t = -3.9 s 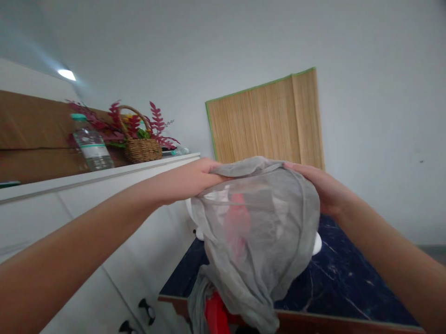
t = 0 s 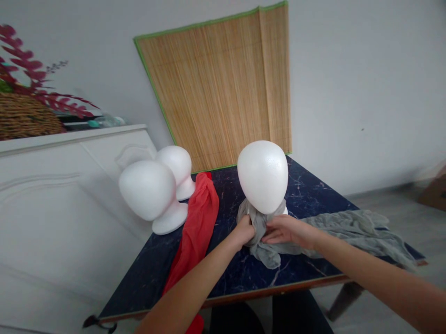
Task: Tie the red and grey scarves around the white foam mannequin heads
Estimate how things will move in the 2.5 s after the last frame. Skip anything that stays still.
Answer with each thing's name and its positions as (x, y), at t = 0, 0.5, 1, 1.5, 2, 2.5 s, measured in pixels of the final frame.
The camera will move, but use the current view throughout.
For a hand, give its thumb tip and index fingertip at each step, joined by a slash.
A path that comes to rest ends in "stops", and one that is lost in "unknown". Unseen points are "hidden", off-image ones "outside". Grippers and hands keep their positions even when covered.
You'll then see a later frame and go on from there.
grey scarf: (263, 232) (266, 234) (261, 233) (252, 256) (263, 255) (270, 240)
left hand: (270, 227)/(266, 218) (262, 225)/(261, 214) (244, 254)/(244, 254) (231, 322)/outside (257, 329)/(254, 331) (262, 265)/(268, 263)
right hand: (266, 226)/(266, 229) (274, 225)/(280, 229) (281, 210)/(280, 207) (277, 211)/(278, 207) (284, 216)/(279, 212) (286, 213)/(281, 210)

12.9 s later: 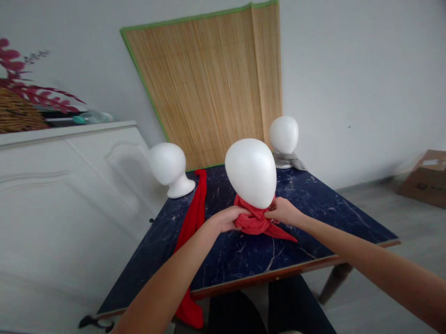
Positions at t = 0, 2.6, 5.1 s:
coral red scarf: (256, 222) (333, 175) (292, 176)
white foam mannequin head: (251, 174) (346, 114) (293, 142)
white foam mannequin head: (168, 166) (168, 166) (191, 160)
left hand: (253, 215)/(255, 217) (293, 177)/(291, 164) (207, 184)/(199, 179)
right hand: (266, 216)/(271, 217) (329, 155)/(329, 148) unknown

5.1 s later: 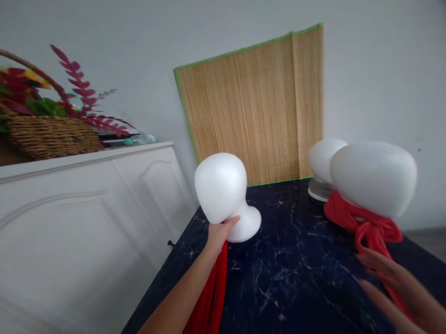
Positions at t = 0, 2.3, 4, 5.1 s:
deep red scarf: (213, 292) (203, 236) (239, 234) outside
white foam mannequin head: (222, 190) (280, 226) stops
left hand: (235, 217)/(226, 209) (198, 178)/(203, 169) unknown

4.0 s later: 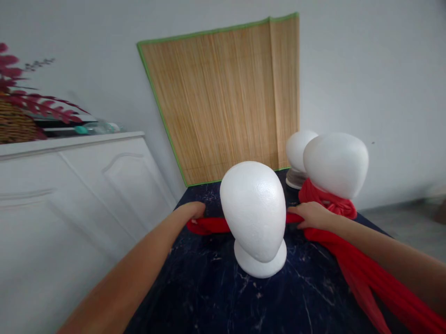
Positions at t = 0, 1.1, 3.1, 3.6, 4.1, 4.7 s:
deep red scarf: (217, 225) (275, 285) (274, 320) (272, 318) (270, 316) (287, 332)
white foam mannequin head: (254, 212) (254, 212) (242, 213) (241, 213) (245, 217) (247, 218)
right hand: (299, 223)/(289, 213) (267, 277)/(267, 272) (269, 235)/(266, 237) (272, 237)/(266, 235) (281, 258)/(269, 239) (283, 253)/(272, 243)

